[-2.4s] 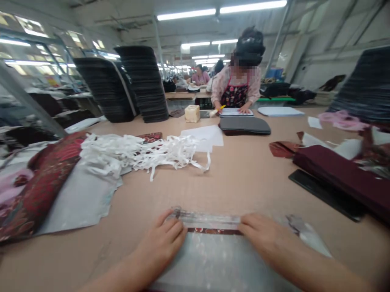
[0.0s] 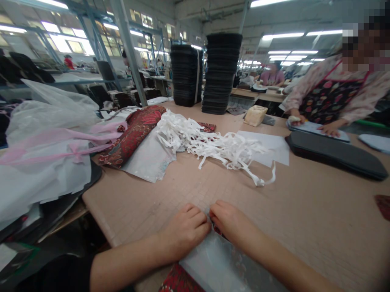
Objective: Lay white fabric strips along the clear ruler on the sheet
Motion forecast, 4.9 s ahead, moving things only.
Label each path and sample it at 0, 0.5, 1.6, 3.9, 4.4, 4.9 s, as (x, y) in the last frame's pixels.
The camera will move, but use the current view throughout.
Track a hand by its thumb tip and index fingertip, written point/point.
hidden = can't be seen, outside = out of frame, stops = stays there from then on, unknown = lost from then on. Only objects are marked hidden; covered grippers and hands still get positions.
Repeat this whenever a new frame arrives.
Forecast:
grey-backed patterned fabric sheet: (230, 272) (232, 273) outside outside outside outside
left hand: (209, 229)/(209, 229) (210, 233)/(214, 229) outside outside (250, 268)/(250, 269) (265, 241)/(269, 236)
right hand: (218, 216)/(213, 221) (220, 213)/(213, 212) outside outside outside (245, 203)/(236, 200)

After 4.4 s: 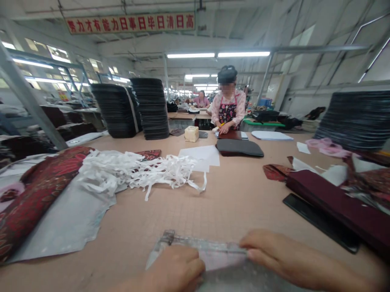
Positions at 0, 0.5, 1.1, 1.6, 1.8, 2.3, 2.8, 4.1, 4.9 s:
white fabric strip: hidden hidden hidden hidden hidden hidden (220, 147) (200, 161) hidden
tangled pile of white fabric strips: (139, 171) (139, 171) (140, 171) (140, 171) (141, 172) (146, 171) (148, 170) (141, 178) (141, 179)
left hand: (198, 275)/(199, 277) (198, 242)/(203, 234) (172, 172)/(175, 161) (174, 170)/(175, 160) (176, 173)/(177, 163) (180, 178)/(180, 164) (183, 177)/(182, 169) (172, 200)/(171, 178) (175, 202)/(167, 176)
right hand: (250, 256)/(239, 256) (187, 215)/(180, 216) (203, 168)/(201, 166) (195, 167)/(195, 165) (201, 180)/(203, 185) (198, 168)/(198, 169) (221, 138)/(220, 140) (201, 150)/(201, 156) (178, 174)/(177, 173)

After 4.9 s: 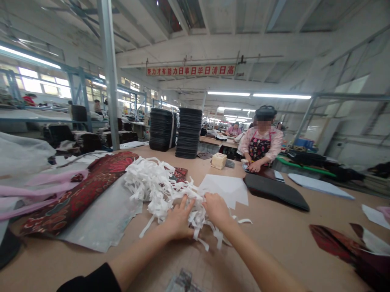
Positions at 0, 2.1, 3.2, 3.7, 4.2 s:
tangled pile of white fabric strips: (172, 196) (156, 186) (175, 197) stops
left hand: (197, 235)/(194, 199) (216, 212)/(216, 202) outside outside outside
right hand: (206, 202)/(205, 200) (347, 220)/(345, 230) unknown

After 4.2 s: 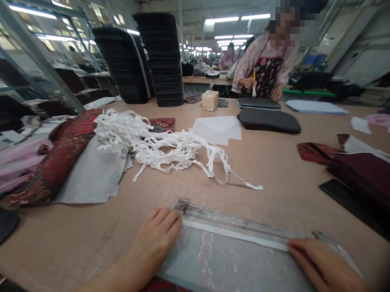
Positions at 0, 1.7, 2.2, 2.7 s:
white fabric strip: (233, 234) (264, 241) (260, 240) (276, 245)
right hand: (292, 254)/(288, 248) (342, 263)/(334, 259) (335, 278)/(313, 262) (363, 284)/(351, 289)

